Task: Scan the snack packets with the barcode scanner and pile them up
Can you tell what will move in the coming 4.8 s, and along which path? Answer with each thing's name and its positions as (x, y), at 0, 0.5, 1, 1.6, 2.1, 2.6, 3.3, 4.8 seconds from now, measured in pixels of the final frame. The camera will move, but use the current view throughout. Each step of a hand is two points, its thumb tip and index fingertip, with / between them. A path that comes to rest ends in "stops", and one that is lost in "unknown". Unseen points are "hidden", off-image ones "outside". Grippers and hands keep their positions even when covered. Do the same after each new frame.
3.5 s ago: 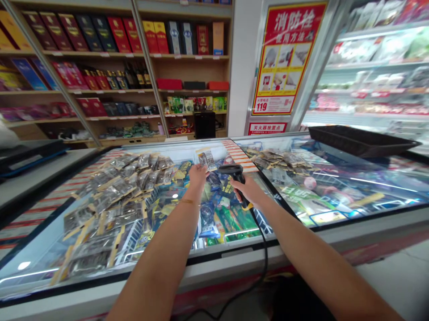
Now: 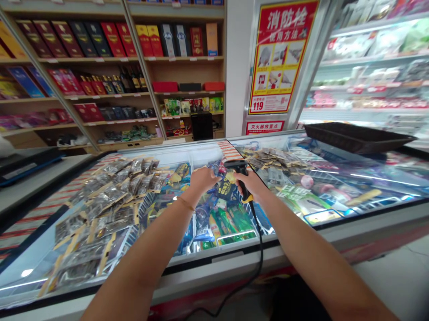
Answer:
black and yellow barcode scanner: (239, 172) (236, 175) (230, 177) (228, 177) (228, 177) (245, 168) (317, 153) (237, 176)
clear snack packet with tan edges: (214, 171) (212, 172) (203, 163) (202, 163) (201, 163) (209, 162) (277, 150) hidden
left hand: (218, 177)/(212, 179) (212, 178)/(205, 176) (198, 168)/(196, 166) (204, 171)/(201, 166) (204, 170)/(201, 166) (207, 164)/(202, 163) (274, 147)/(270, 143) (191, 177)/(186, 174)
right hand: (230, 174)/(238, 177) (228, 178)/(235, 181) (222, 184)/(228, 183) (221, 186)/(227, 184) (220, 186)/(227, 184) (236, 171)/(242, 173) (303, 155)/(312, 157) (228, 179)/(235, 181)

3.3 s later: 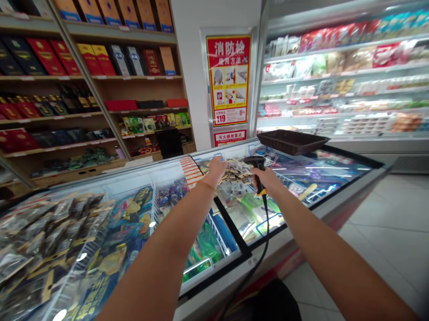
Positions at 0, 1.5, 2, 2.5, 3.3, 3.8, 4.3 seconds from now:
black and yellow barcode scanner: (257, 167) (187, 202) (177, 209) (175, 211) (176, 209) (202, 189) (256, 168)
clear snack packet with tan edges: hidden (144, 205) (153, 199) (152, 194) (164, 190) (172, 186) hidden
left hand: (227, 163)/(222, 160) (143, 210)/(137, 207) (147, 203)/(141, 197) (151, 200)/(145, 200) unknown
right hand: (247, 170)/(254, 171) (179, 207)/(186, 209) (167, 222)/(177, 217) (166, 225)/(176, 218) (166, 223)/(176, 217) (193, 196)/(201, 195) (245, 173)/(253, 174)

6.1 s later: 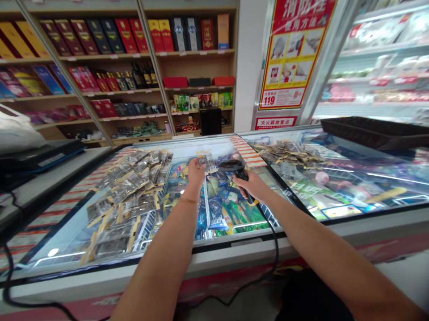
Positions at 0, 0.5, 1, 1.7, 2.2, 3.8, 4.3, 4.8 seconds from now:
black and yellow barcode scanner: (238, 170) (237, 171) (259, 160) (329, 144) (263, 153) (243, 168) (237, 171) (236, 171)
clear snack packet with tan edges: (206, 162) (206, 163) (212, 158) (287, 143) hidden hidden hidden hidden
left hand: (203, 165)/(200, 160) (203, 166)/(198, 161) (210, 158)/(204, 155) (281, 137)/(273, 132) (207, 157)/(200, 150) (206, 165)/(200, 166) (205, 164)/(201, 158) (203, 164)/(200, 158)
right hand: (231, 180)/(236, 179) (231, 182)/(236, 180) (249, 164)/(256, 166) (314, 148)/(323, 150) (252, 157)/(260, 159) (234, 175)/(241, 176) (230, 181)/(236, 179) (229, 182)/(235, 181)

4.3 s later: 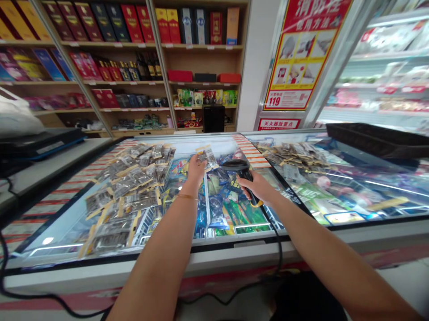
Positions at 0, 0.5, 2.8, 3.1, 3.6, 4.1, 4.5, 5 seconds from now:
black and yellow barcode scanner: (242, 170) (241, 171) (332, 150) (280, 155) (247, 165) stops
clear snack packet with tan edges: (207, 158) (207, 158) (294, 141) hidden hidden hidden hidden hidden
clear snack packet with tan edges: hidden hidden hidden hidden (162, 152) (165, 149) (221, 164) (215, 163)
left hand: (208, 161)/(204, 155) (206, 161)/(204, 155) (266, 136)/(258, 135) (222, 155)/(214, 148) (166, 161)/(167, 160) (178, 157)/(177, 157) (222, 163)/(218, 169) (219, 170)/(209, 166)
right hand: (234, 181)/(240, 179) (233, 181)/(239, 180) (316, 152)/(326, 155) (267, 159)/(275, 161) (238, 171)/(243, 171) (241, 169)/(246, 170) (243, 167)/(250, 169) (240, 170)/(246, 172)

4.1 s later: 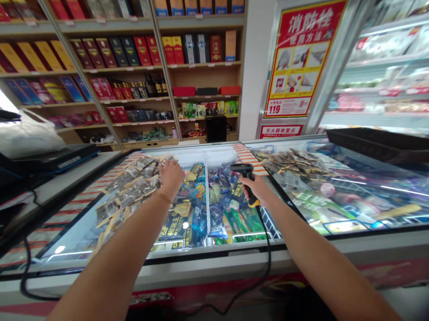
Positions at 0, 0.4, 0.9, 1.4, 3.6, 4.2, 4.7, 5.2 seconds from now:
black and yellow barcode scanner: (245, 174) (249, 174) (246, 175) (239, 178) (295, 160) (243, 171) (246, 173) (249, 172)
clear snack packet with tan edges: (168, 161) (220, 174) (215, 173) (207, 164) hidden hidden hidden hidden
clear snack packet with tan edges: hidden hidden hidden hidden hidden hidden (155, 163) (218, 170)
left hand: (179, 168)/(179, 168) (220, 173)/(218, 179) (219, 179)/(209, 175) (207, 171)/(208, 171) (244, 157)/(238, 158) (176, 168)/(169, 164) (172, 165)/(169, 166) (220, 171)/(215, 173)
right hand: (237, 179)/(242, 179) (239, 177)/(246, 179) (236, 180)/(242, 181) (231, 186)/(237, 185) (283, 163)/(290, 165) (233, 178)/(240, 177) (237, 180)/(243, 179) (240, 177)/(246, 176)

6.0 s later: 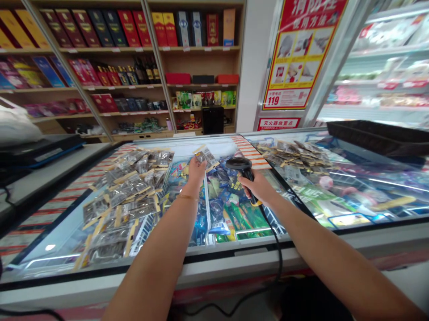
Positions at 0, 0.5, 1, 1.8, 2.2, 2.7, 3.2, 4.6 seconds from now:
black and yellow barcode scanner: (243, 169) (240, 171) (240, 171) (239, 172) (243, 167) (321, 147) (329, 149) (249, 166)
clear snack packet with tan edges: (206, 158) (207, 158) (207, 158) (207, 159) (228, 151) (257, 141) (273, 143) hidden
right hand: (235, 179)/(241, 177) (235, 182)/(239, 180) (234, 182)/(239, 180) (233, 184)/(237, 181) (236, 177)/(240, 176) (305, 151)/(313, 154) (313, 153)/(324, 155) (240, 172)/(246, 172)

